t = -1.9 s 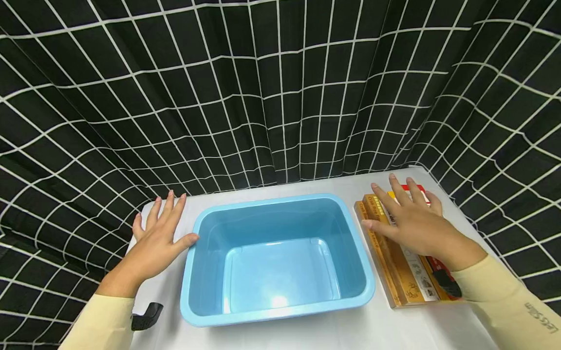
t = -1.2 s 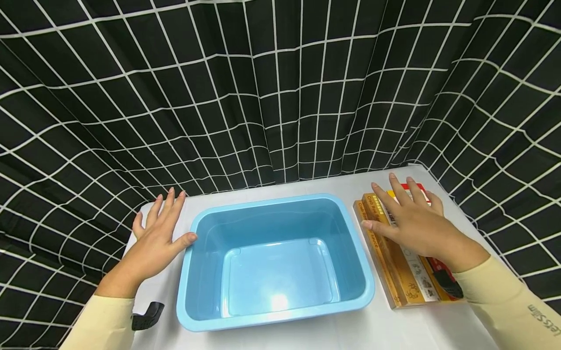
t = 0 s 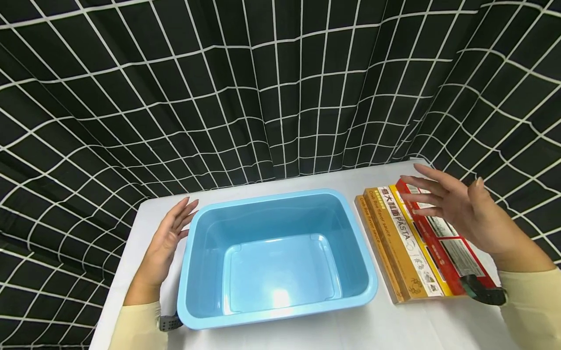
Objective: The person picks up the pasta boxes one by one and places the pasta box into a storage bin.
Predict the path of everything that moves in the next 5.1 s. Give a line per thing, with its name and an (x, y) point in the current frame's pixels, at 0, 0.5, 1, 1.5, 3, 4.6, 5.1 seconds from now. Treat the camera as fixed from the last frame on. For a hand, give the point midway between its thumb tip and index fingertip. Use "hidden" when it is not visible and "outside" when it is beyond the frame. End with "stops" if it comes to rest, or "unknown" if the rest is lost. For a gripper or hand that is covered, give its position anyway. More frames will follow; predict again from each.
left hand: (189, 214) (187, 220) (198, 226) (203, 229) stops
right hand: (442, 170) (470, 168) (482, 173) (485, 175) (497, 191) unknown

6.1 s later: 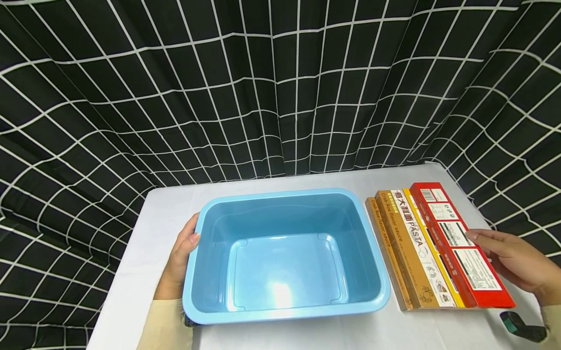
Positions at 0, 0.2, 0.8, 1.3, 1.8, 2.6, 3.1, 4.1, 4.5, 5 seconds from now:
red pasta box: (458, 241) (458, 241) (461, 245) (460, 247) (460, 249) (456, 251) (456, 251) (447, 234) (441, 234) (436, 236)
right hand: (472, 238) (472, 236) (475, 239) (475, 239) (475, 240) (468, 233) (468, 233) (463, 221) (458, 219) (453, 218)

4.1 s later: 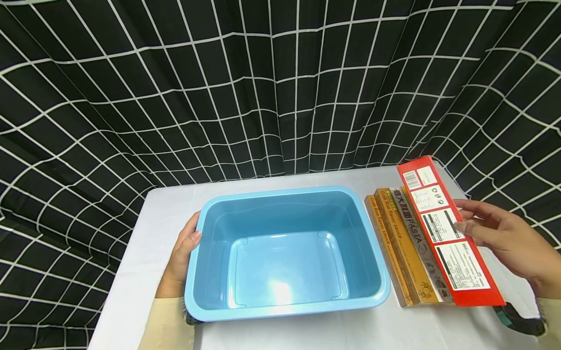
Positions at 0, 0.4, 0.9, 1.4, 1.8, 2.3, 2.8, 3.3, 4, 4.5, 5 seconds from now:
red pasta box: (445, 230) (439, 230) (435, 231) (429, 231) (421, 227) (415, 223) (408, 217) (400, 215) (391, 213) (380, 213) (370, 214)
right hand: (461, 218) (456, 216) (451, 215) (441, 215) (433, 214) (427, 210) (420, 208) (413, 209) (405, 208) (394, 210) (383, 213)

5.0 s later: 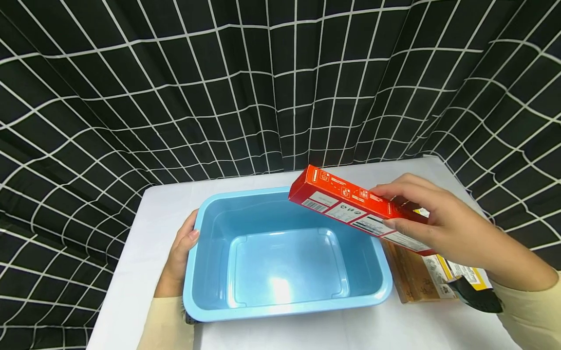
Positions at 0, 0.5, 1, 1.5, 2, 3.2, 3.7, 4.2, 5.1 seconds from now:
red pasta box: (371, 212) (359, 210) (343, 211) (325, 211) (297, 212) (268, 237) (270, 248) (275, 264) (278, 276)
right hand: (384, 210) (374, 210) (359, 210) (341, 212) (316, 213) (277, 235) (277, 245) (278, 260) (278, 270)

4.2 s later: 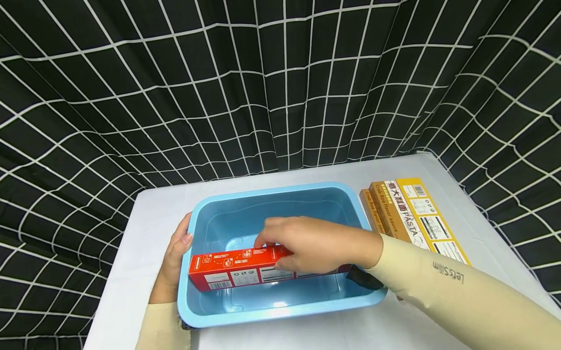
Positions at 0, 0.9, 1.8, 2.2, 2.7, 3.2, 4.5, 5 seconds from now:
red pasta box: (268, 265) (272, 279) (279, 285) (278, 285) (281, 289) stops
right hand: (272, 261) (273, 271) (277, 276) (276, 278) (277, 280) (275, 275) (263, 255) (264, 239)

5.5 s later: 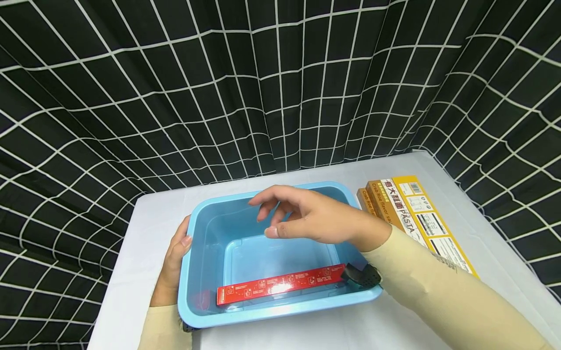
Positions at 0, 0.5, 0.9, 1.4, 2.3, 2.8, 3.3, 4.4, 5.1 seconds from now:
right hand: (264, 220) (268, 215) (273, 210) (281, 204) (306, 193) (319, 188) (331, 185) (353, 185) (364, 187)

